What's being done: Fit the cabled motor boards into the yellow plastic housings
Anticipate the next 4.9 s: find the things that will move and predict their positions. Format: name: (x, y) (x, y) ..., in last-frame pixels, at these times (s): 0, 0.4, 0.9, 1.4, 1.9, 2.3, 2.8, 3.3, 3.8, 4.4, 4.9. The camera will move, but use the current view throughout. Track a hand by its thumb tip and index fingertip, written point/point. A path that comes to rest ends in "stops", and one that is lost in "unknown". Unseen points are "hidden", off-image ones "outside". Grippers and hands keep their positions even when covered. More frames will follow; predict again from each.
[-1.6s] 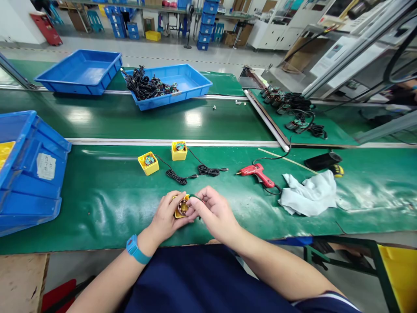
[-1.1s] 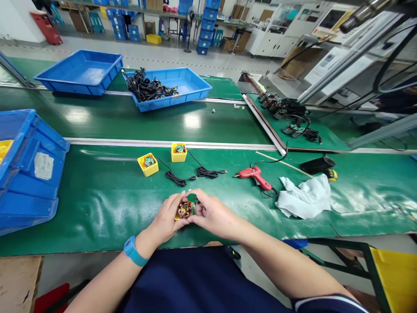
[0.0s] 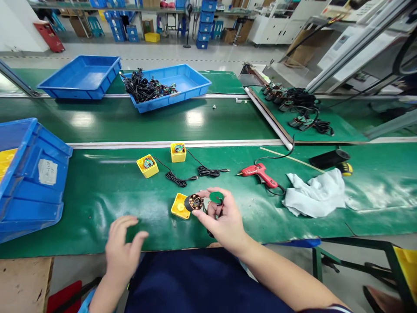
yellow plastic housing: (181, 206) (183, 207) (182, 207) (183, 207) (183, 208) (184, 208) (186, 207) (187, 207) (190, 200) stops
motor board with black USB cable: (195, 203) (184, 206) (182, 206) (184, 207) (183, 207) (185, 208) (186, 208) (186, 207) (190, 201) (190, 201) (188, 203)
left hand: (144, 229)/(138, 225) (189, 215)/(177, 194) (189, 215)/(178, 195) (193, 218)/(179, 194) (192, 219)/(182, 203) (191, 218)/(189, 206) (192, 221)/(186, 203) (186, 219)/(187, 202) (190, 217)/(190, 199) (188, 210)/(188, 200) (188, 212)/(186, 197)
right hand: (197, 210)/(207, 192) (185, 213)/(187, 196) (187, 215)/(182, 195) (193, 211)/(185, 202) (190, 203)/(182, 201) (188, 196)/(179, 194) (189, 203)/(181, 203) (193, 202)/(183, 198) (196, 201)/(187, 195) (192, 205)/(186, 193) (191, 207)/(184, 200)

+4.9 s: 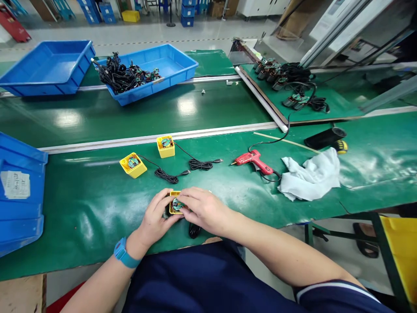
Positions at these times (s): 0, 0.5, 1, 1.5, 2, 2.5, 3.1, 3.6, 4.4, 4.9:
left hand: (179, 212)/(175, 197) (179, 214)/(177, 206) (179, 214)/(174, 213) (180, 216)/(174, 188) (184, 216)/(179, 200) (177, 215)/(178, 201) (177, 216)/(180, 203) (178, 218)/(177, 202) (182, 220)/(177, 202) (184, 223)/(175, 210)
right hand: (181, 207)/(173, 201) (180, 206)/(172, 201) (178, 208)/(175, 206) (176, 212)/(177, 212) (180, 208)/(180, 213) (183, 211)/(174, 208) (178, 210)/(172, 213) (180, 211)/(170, 207) (182, 211)/(171, 205) (182, 212)/(176, 208)

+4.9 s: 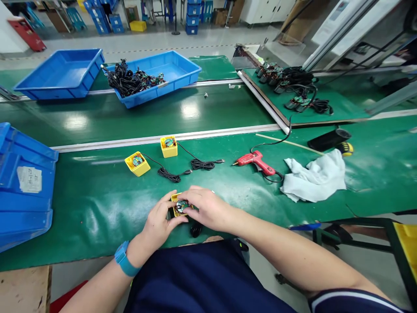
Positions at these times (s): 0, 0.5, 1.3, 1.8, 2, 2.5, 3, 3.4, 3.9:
yellow plastic housing: (180, 205) (182, 204) (181, 204) (182, 204) (182, 204) (186, 198) (189, 195) (192, 193) (213, 192)
motor board with black USB cable: (182, 206) (183, 206) (182, 206) (182, 205) (183, 205) (186, 200) (187, 195) (189, 193) (212, 193)
red hot glue gun: (255, 160) (255, 160) (255, 160) (255, 160) (255, 160) (255, 160) (254, 157) (249, 154) hidden
left hand: (186, 219)/(178, 206) (188, 218)/(178, 203) (189, 220)/(179, 206) (189, 220)/(178, 205) (189, 220)/(179, 203) (187, 211)/(184, 192) (184, 199)/(181, 191) (186, 196)/(183, 188) (269, 185)/(258, 175)
right hand: (184, 208)/(178, 204) (186, 208)/(179, 206) (188, 207)/(177, 203) (187, 206)/(178, 201) (188, 206)/(179, 199) (193, 228)/(197, 209) (254, 163)/(254, 166) (257, 158)/(267, 167) unknown

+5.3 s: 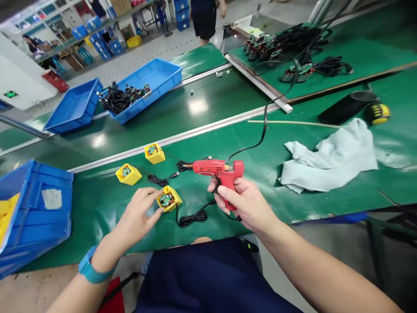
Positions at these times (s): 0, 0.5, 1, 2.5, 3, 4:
yellow plastic housing: (169, 199) (166, 205) (165, 205) (161, 206) stops
red hot glue gun: (220, 174) (203, 201) (206, 205) (191, 212) stops
left hand: (158, 206)/(161, 195) (164, 208)/(167, 201) (164, 206)/(165, 205) stops
right hand: (220, 185)/(215, 186) (194, 220)/(195, 217) (196, 224)/(193, 216) (183, 227)/(178, 228) (184, 225)/(181, 228) (183, 226)/(184, 230)

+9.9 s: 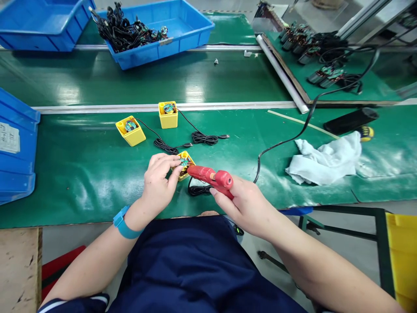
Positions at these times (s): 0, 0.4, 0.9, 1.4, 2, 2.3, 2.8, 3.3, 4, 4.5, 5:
red hot glue gun: (212, 178) (215, 178) (251, 151) (263, 134) stops
left hand: (181, 167)/(182, 166) (182, 167)/(183, 166) (182, 168)/(182, 170) (181, 166)/(185, 169) (180, 165)/(185, 167) (182, 176)/(187, 166) (176, 178)/(183, 168) (180, 177)/(183, 172) (178, 179)/(183, 174) (178, 176)/(181, 173) (177, 174)/(180, 171)
right hand: (215, 190)/(211, 189) (218, 190)/(217, 195) (254, 154)/(244, 161) (261, 135)/(266, 137) (192, 161)/(183, 163) (190, 161)/(184, 169) (190, 163)/(186, 172) (192, 163)/(183, 164) (189, 177)/(184, 169) (187, 174)/(184, 167) (186, 174)/(184, 167)

